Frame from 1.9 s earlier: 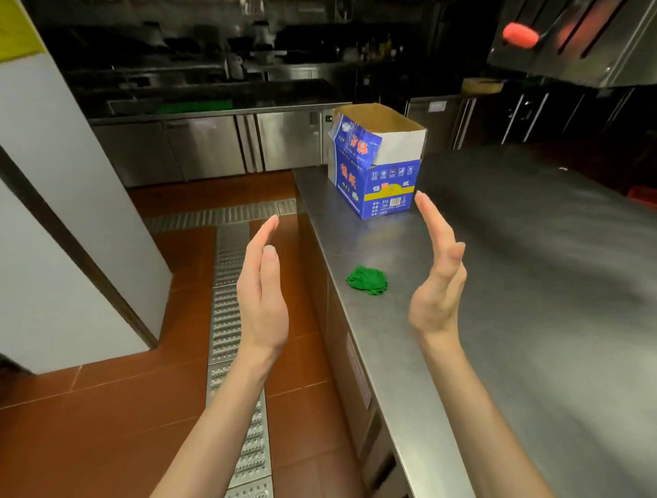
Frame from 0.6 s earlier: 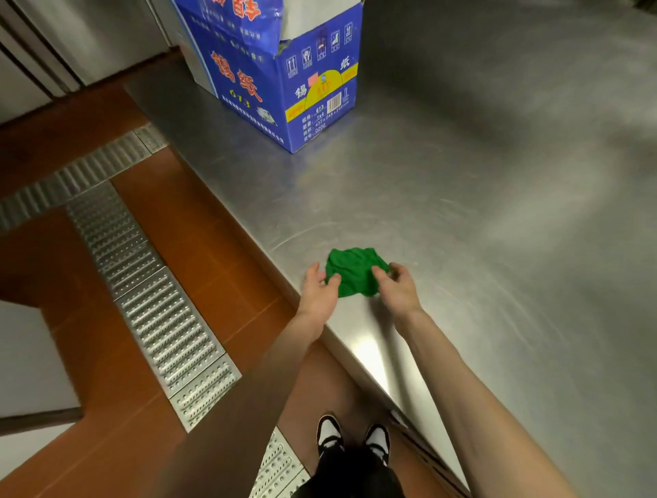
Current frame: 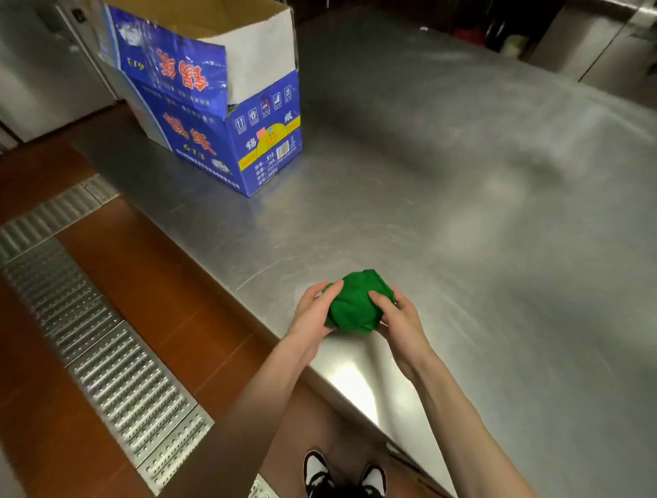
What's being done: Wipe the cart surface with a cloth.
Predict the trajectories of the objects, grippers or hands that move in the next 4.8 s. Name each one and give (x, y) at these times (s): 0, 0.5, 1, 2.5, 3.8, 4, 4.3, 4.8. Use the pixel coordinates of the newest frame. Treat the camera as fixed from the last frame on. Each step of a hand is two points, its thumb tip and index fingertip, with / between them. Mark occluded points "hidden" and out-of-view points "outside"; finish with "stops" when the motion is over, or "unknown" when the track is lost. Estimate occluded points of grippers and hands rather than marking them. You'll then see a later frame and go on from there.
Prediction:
green cloth: (358, 301) (505, 319) outside hidden hidden hidden hidden hidden
left hand: (342, 284)/(338, 285) (504, 312)/(500, 295) outside unknown
right hand: (371, 292)/(365, 287) (546, 314)/(538, 301) outside unknown

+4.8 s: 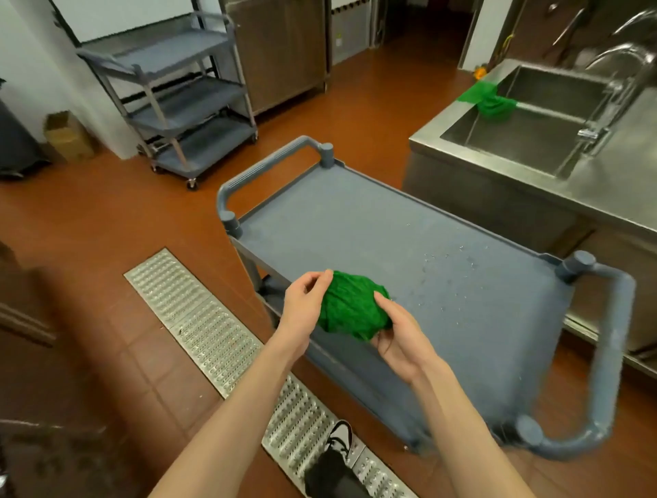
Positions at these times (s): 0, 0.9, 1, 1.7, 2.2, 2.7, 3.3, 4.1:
green cloth: (353, 304) (404, 315) (401, 316) (387, 302) (379, 304) (446, 350) (497, 384) (404, 319)
left hand: (329, 271)/(335, 278) (356, 288)/(357, 281) (354, 290)/(356, 282) (353, 297)/(361, 278) (354, 300)/(362, 278) (363, 297)/(369, 273) stops
right hand: (372, 295)/(358, 290) (405, 315)/(415, 305) (400, 313)/(415, 300) (370, 300)/(385, 289) (376, 299)/(394, 286) (448, 343)/(476, 340) (501, 377)/(528, 382) (401, 314)/(424, 304)

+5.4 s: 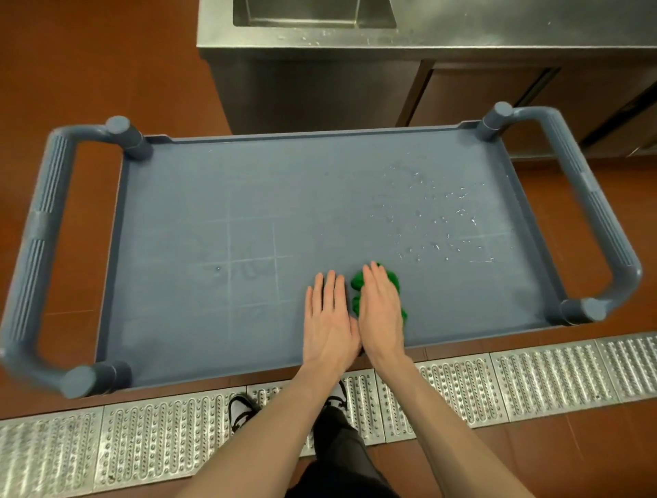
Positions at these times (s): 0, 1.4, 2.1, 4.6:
green cloth: (376, 293) (247, 277) (217, 326) (202, 333)
left hand: (346, 311)/(336, 276) (190, 327)/(177, 287) (164, 317)/(158, 283) (167, 315)/(156, 281)
right hand: (374, 290)/(375, 265) (241, 277)/(238, 255) (214, 337)/(198, 312) (212, 339)/(188, 326)

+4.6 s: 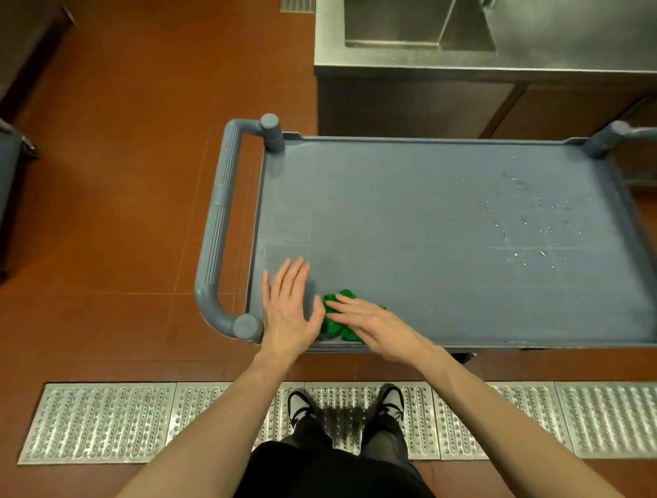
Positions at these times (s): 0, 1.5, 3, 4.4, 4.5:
green cloth: (343, 314) (492, 258) (518, 246) (619, 232) (631, 230)
left hand: (315, 295)/(303, 265) (448, 263)/(440, 244) (465, 262)/(434, 238) (542, 261)/(533, 238) (541, 260)/(532, 237)
right hand: (352, 321)/(331, 307) (496, 268)/(494, 247) (523, 256)/(518, 237) (620, 239)/(623, 223) (632, 235)/(634, 222)

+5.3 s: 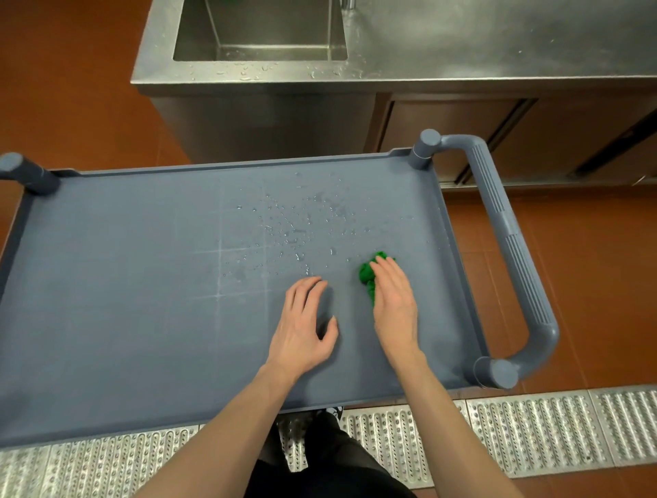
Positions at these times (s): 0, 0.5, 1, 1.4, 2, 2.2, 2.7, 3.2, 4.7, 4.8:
green cloth: (376, 276) (403, 263) (333, 269) (433, 248) (350, 254) (319, 261) (342, 255) (200, 269) (204, 251) (201, 250)
left hand: (330, 319)/(323, 286) (323, 310)/(307, 279) (312, 306)/(301, 274) (315, 307)/(302, 277) (315, 309)/(299, 279) (304, 309)/(292, 281) (180, 312)/(175, 287) (173, 313)/(171, 284) (88, 296)/(70, 275) (85, 297)/(67, 275)
right hand: (381, 286)/(376, 264) (405, 269)/(407, 251) (341, 285)/(335, 262) (433, 254)/(436, 236) (349, 266)/(345, 248) (321, 276)/(311, 257) (340, 262)/(343, 249) (200, 282)/(192, 264) (205, 258)/(209, 240) (198, 258)/(205, 241)

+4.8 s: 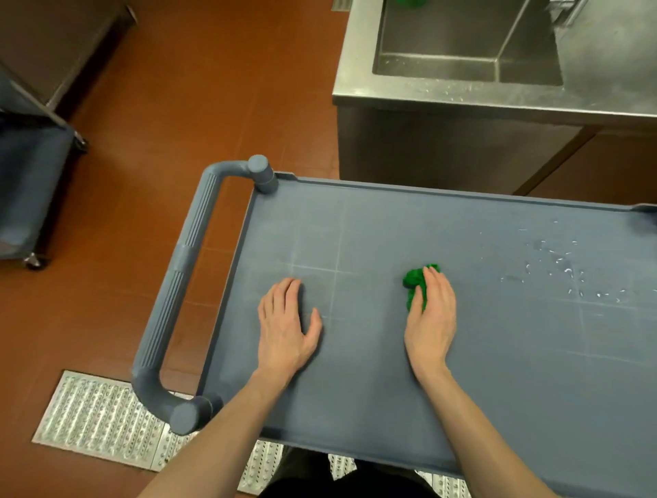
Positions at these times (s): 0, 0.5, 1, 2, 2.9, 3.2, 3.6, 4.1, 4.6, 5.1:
green cloth: (422, 285) (309, 267) (256, 287) (257, 310) (315, 275) (399, 274) (494, 283) (470, 278) (580, 286) outside
left hand: (312, 311)/(294, 285) (301, 305)/(284, 278) (247, 300)/(235, 277) (236, 298)/(232, 275) (303, 290)/(296, 268) (333, 301)/(316, 275) (374, 299)/(355, 276) (453, 305)/(445, 281) (493, 305)/(488, 284) (495, 304)/(489, 282)
right hand: (420, 293)/(427, 276) (308, 281)/(307, 259) (258, 301)/(251, 279) (265, 320)/(253, 301) (316, 296)/(316, 274) (406, 290)/(405, 267) (498, 297)/(501, 276) (472, 299)/(475, 273) (586, 303)/(590, 281) outside

